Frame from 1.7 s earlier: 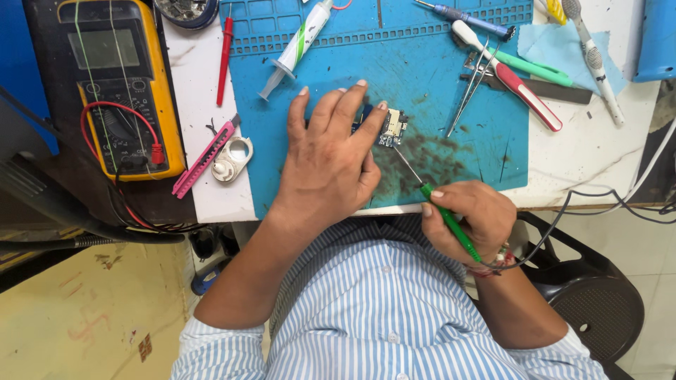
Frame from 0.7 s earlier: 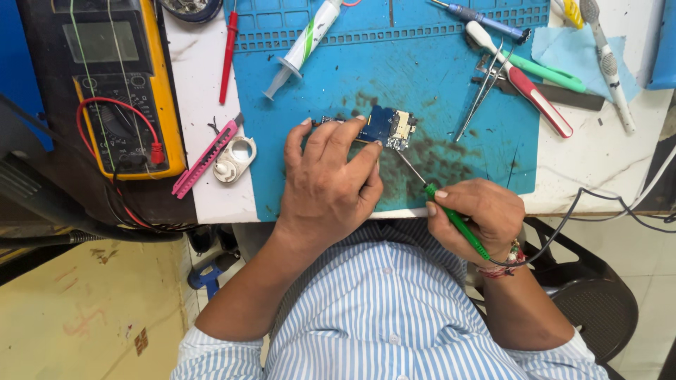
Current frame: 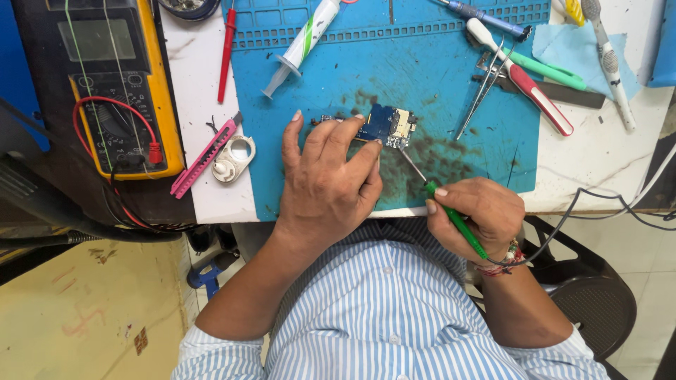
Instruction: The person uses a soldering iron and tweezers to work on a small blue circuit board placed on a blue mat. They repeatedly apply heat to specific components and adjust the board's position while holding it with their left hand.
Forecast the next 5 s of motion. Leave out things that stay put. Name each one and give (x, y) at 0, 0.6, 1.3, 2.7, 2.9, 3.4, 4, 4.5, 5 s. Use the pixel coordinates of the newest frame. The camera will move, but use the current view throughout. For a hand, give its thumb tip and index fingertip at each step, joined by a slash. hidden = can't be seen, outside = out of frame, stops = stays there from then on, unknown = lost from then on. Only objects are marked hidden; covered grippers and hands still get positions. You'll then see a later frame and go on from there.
green soldering iron: (447, 207) (453, 211) (447, 202) (438, 200) stops
left hand: (375, 166)/(374, 145) (375, 165)/(369, 129) (380, 164)/(381, 136) stops
right hand: (434, 198)/(442, 191) (443, 200)/(451, 197) (430, 194)/(442, 188) (420, 190)/(433, 183) (419, 190)/(432, 183) (422, 194)/(434, 186) (429, 191)/(440, 183) (425, 191)/(436, 182) (421, 188)/(431, 180)

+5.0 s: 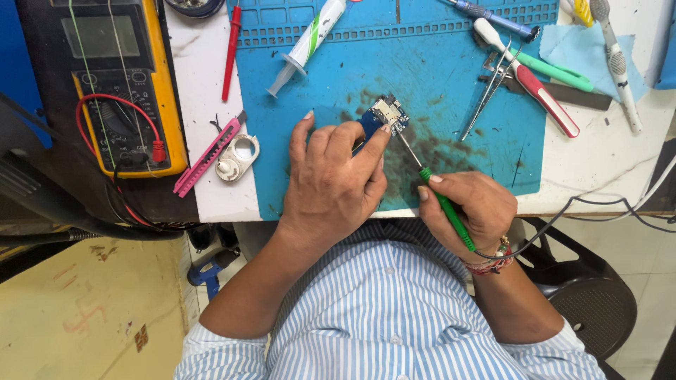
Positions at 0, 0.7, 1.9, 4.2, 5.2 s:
left hand: (379, 163)/(385, 129) (380, 162)/(384, 128) (378, 161)/(384, 129) (461, 274)/(481, 250) (456, 294)/(453, 286)
right hand: (423, 185)/(433, 176) (427, 181)/(436, 172) (428, 186)/(438, 179) outside (451, 294)/(456, 267)

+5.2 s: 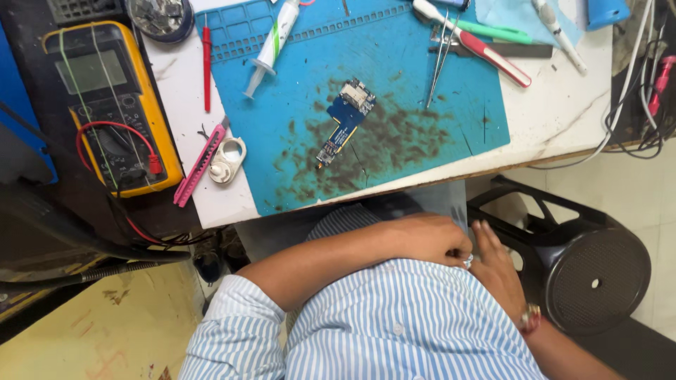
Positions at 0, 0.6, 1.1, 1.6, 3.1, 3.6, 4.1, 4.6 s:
small blue circuit board: (345, 118) (345, 118) (345, 118) (345, 118) (344, 107) (345, 107) (344, 108) (349, 103)
black smartphone: hidden hidden (505, 280) (526, 2) hidden hidden outside outside
left hand: (458, 264)/(454, 257) (460, 267)/(458, 256) (443, 242)/(442, 235) (420, 253)/(431, 229) (345, 130)/(325, 93) (345, 128)/(325, 93) (346, 130)/(328, 96) (343, 126)/(334, 95)
right hand: (456, 267)/(455, 241) (453, 234)/(464, 224) (527, 297)/(522, 267) (568, 48)/(538, 52) unknown

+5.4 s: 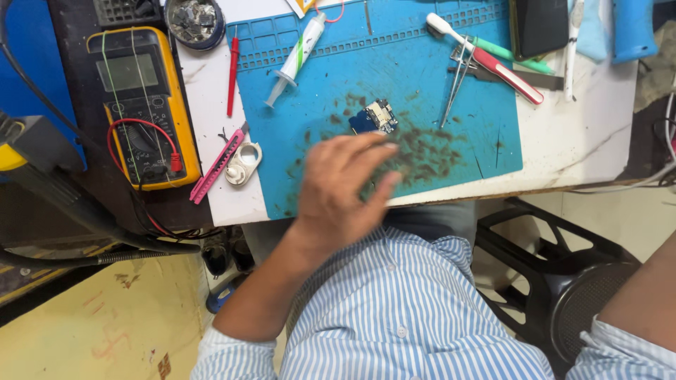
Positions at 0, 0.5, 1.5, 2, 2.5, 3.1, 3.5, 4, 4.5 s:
black smartphone: (540, 25) (540, 25) (543, 40) (511, 50) (482, 58) (485, 60) (487, 63) (495, 71) (577, 32)
white charging cable: (644, 180) (612, 224) outside outside outside outside (672, 184) outside (566, 153)
left hand: (397, 178)/(393, 146) (503, 254)/(508, 253) (516, 84)/(489, 60) unknown
right hand: (649, 95)/(645, 92) (593, 175)/(595, 146) (574, 117)/(563, 107) (531, 119)/(515, 97) (527, 111)/(520, 85) (527, 116)/(524, 92) (534, 115)/(531, 96) (549, 130)/(561, 80) (577, 69)/(596, 58)

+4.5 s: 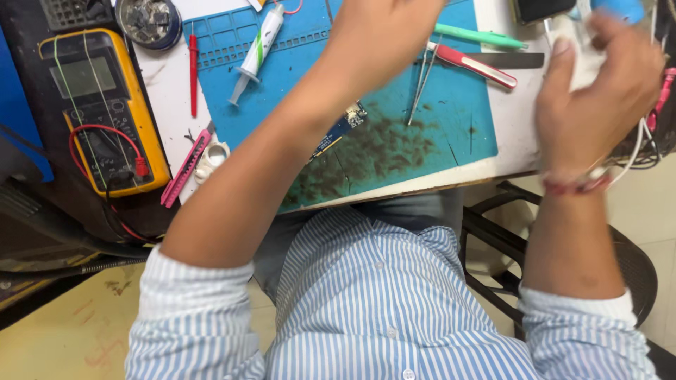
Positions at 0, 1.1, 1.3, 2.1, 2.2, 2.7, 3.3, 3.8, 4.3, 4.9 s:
metal tweezers: (424, 79) (403, 138) stops
left hand: (438, 4)/(433, 0) (337, 147)/(338, 121) stops
right hand: (543, 47)/(562, 35) (393, 144)/(397, 125) (393, 139)/(395, 127) stops

